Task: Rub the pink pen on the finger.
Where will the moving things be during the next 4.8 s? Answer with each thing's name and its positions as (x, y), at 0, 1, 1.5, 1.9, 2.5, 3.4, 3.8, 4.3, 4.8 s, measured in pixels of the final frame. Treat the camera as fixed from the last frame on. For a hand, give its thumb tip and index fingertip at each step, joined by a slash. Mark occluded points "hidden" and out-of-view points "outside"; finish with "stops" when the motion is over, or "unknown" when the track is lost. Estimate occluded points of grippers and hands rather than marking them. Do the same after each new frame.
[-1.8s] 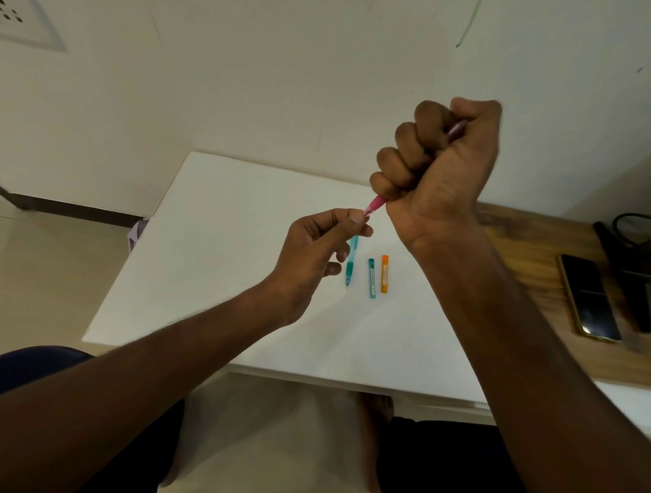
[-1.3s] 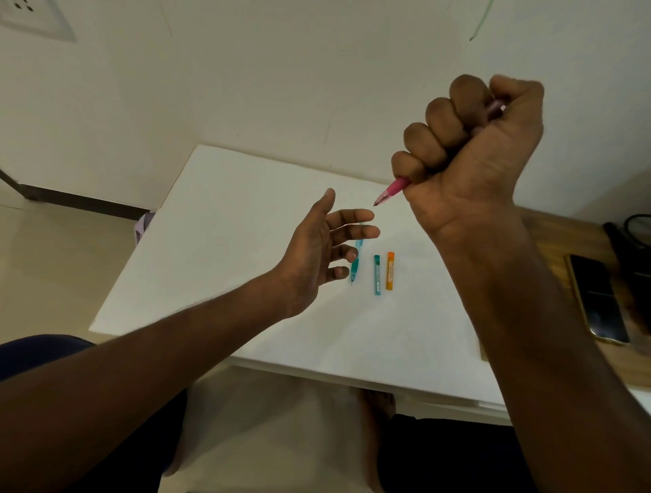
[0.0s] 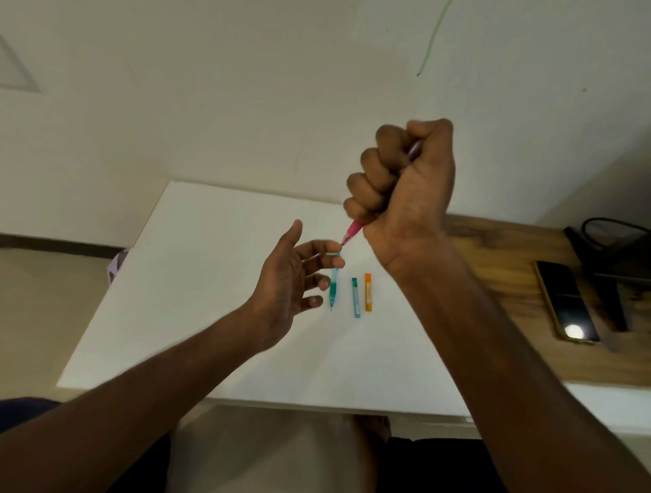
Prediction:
pink pen: (382, 192) (386, 186) (398, 184) (410, 178) (405, 184) (406, 181) (409, 178) (406, 179) (402, 183)
left hand: (301, 222)/(341, 253) (299, 221)/(339, 253) (302, 220)/(347, 255) (302, 222)/(348, 256) (345, 245)/(346, 239) (337, 247)/(335, 242) (337, 248)/(337, 247) stops
right hand: (404, 126)/(409, 172) (410, 126)/(409, 170) (440, 126)/(437, 163) (458, 121)/(448, 160) (449, 133)/(437, 170) (450, 129)/(437, 165) (451, 125)/(441, 163) (448, 127)/(437, 164) (445, 128)/(436, 165)

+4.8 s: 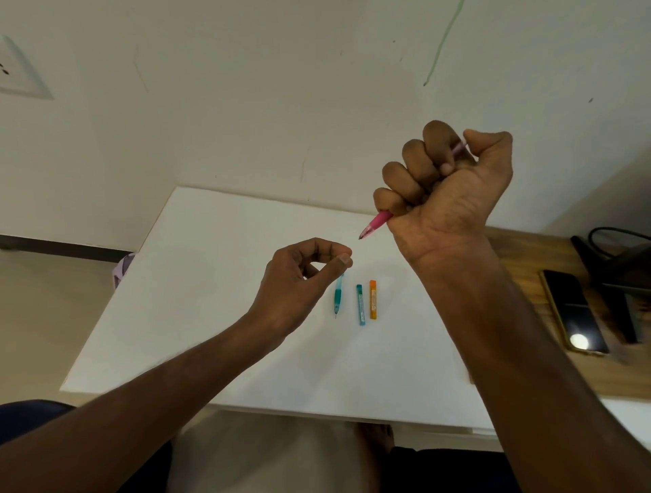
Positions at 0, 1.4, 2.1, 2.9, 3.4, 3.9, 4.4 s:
pink pen: (413, 190) (411, 190) (406, 194) (417, 185) (418, 187) (419, 183) (395, 204)
left hand: (344, 253)/(345, 253) (339, 246)/(345, 256) (336, 245)/(345, 255) (338, 247)/(348, 258) (328, 234)/(359, 239) (322, 231)/(354, 241) (315, 227)/(337, 235)
right hand: (457, 135)/(448, 173) (445, 133)/(440, 171) (434, 131)/(436, 173) (451, 123)/(454, 166) (450, 133)/(457, 168) (450, 123)/(425, 121) (414, 150)/(385, 156)

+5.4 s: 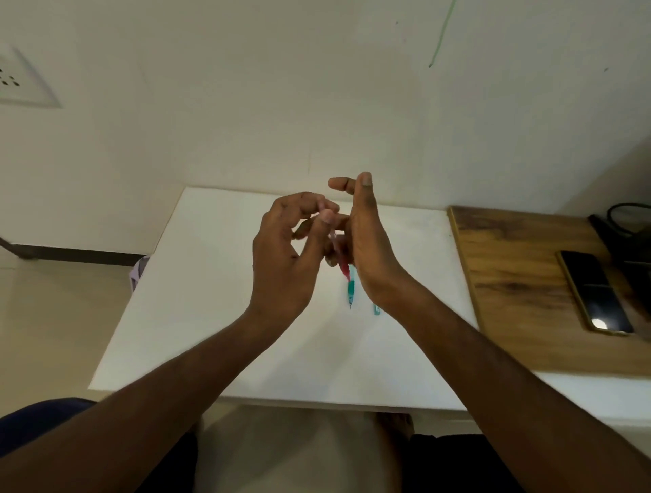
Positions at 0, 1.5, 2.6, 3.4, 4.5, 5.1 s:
pink pen: (336, 244) (293, 244) (286, 238) (280, 233) (288, 237) (285, 235)
left hand: (317, 211)/(325, 211) (275, 191)/(272, 238) (264, 188)/(264, 230) (257, 183)/(261, 227) (274, 189)/(272, 232) (270, 184)/(270, 231)
right hand: (363, 176)/(326, 188) (334, 285)/(352, 292) (338, 274)/(312, 285) (310, 292)/(304, 288) (313, 288)/(302, 282) (313, 286)/(302, 279)

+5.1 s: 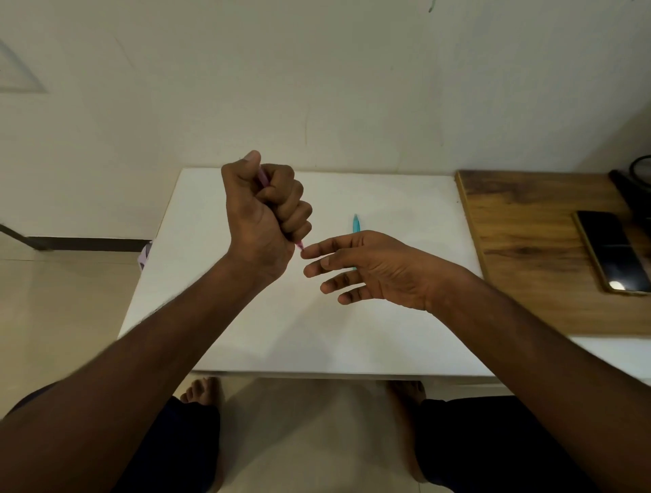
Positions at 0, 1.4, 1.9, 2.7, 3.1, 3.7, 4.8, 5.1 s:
pink pen: (281, 208) (273, 206) (267, 210) (269, 209) stops
left hand: (261, 155)/(264, 205) (247, 157)/(252, 201) (234, 163)/(243, 203) (240, 163)/(246, 202) (244, 164)/(250, 204) (240, 163)/(248, 204) (242, 159)/(246, 198) (244, 159)/(248, 198)

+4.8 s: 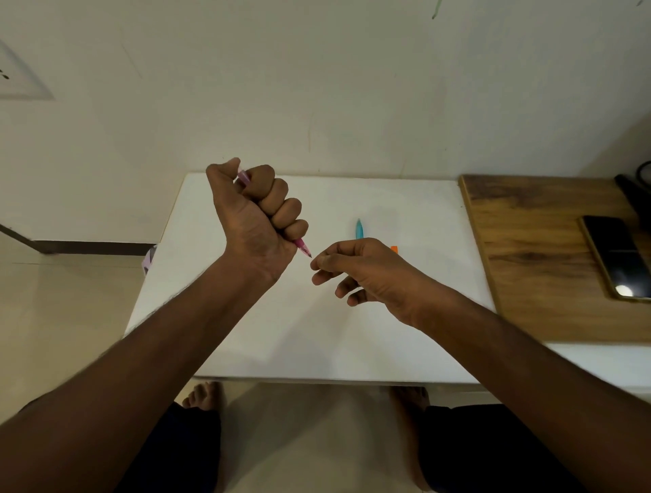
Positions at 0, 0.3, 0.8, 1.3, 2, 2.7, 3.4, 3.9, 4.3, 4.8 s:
left hand: (245, 165)/(249, 205) (247, 165)/(251, 205) (249, 165)/(252, 208) (252, 164)/(254, 209) (243, 157)/(251, 205) (247, 158)/(252, 203) (245, 159)/(247, 202) (243, 156)/(250, 204) (246, 147)/(248, 195) (253, 144)/(253, 190)
right hand: (319, 257)/(313, 267) (320, 254)/(309, 267) (322, 256)/(311, 270) (320, 256)/(310, 272) (325, 259)/(311, 272) (331, 260)/(312, 271) (324, 259)/(307, 265) (317, 264)/(306, 266) (337, 259)/(303, 261) (336, 263)/(301, 265)

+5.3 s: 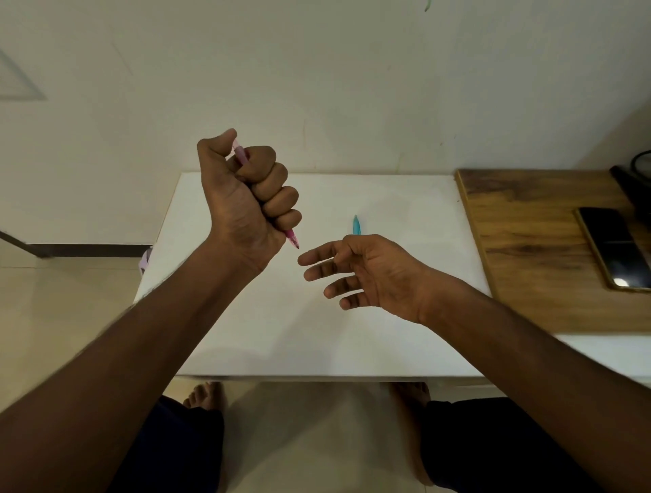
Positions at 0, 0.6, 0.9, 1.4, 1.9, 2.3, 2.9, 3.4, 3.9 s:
left hand: (240, 138)/(242, 186) (226, 139)/(233, 187) (225, 141)/(232, 186) (217, 144)/(226, 188) (222, 147)/(230, 191) (224, 147)/(234, 191) (226, 147)/(236, 192) (228, 149)/(239, 194) (222, 148)/(233, 194)
right hand: (336, 256)/(304, 264) (310, 257)/(298, 260) (319, 251)/(301, 262) (320, 248)/(303, 260) (307, 248)/(300, 247) (304, 244)/(299, 248) (303, 243)/(303, 252) (306, 247)/(305, 254) (312, 248)/(308, 254)

